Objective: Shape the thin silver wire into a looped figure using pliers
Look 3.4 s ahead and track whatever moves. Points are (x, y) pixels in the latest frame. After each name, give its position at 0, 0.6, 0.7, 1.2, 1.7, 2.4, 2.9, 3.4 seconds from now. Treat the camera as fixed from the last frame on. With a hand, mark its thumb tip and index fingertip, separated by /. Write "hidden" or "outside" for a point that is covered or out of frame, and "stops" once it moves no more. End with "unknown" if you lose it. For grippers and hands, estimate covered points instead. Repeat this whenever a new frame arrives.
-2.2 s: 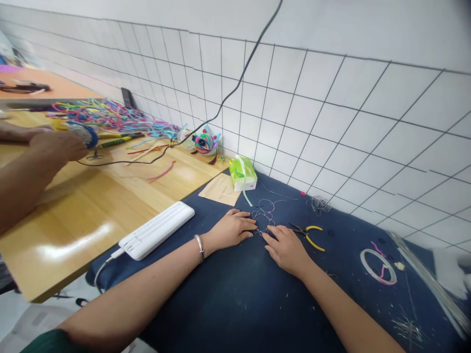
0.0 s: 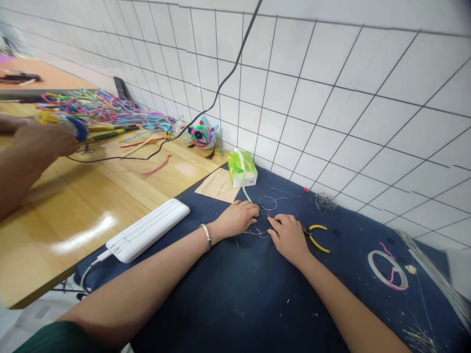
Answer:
right hand: (271, 230)/(268, 219) (267, 230)/(267, 213) (267, 230)/(268, 214) (265, 231)/(270, 217) (278, 230)/(276, 216) (278, 227)/(276, 218) (278, 223)/(273, 219) (267, 230)/(267, 227)

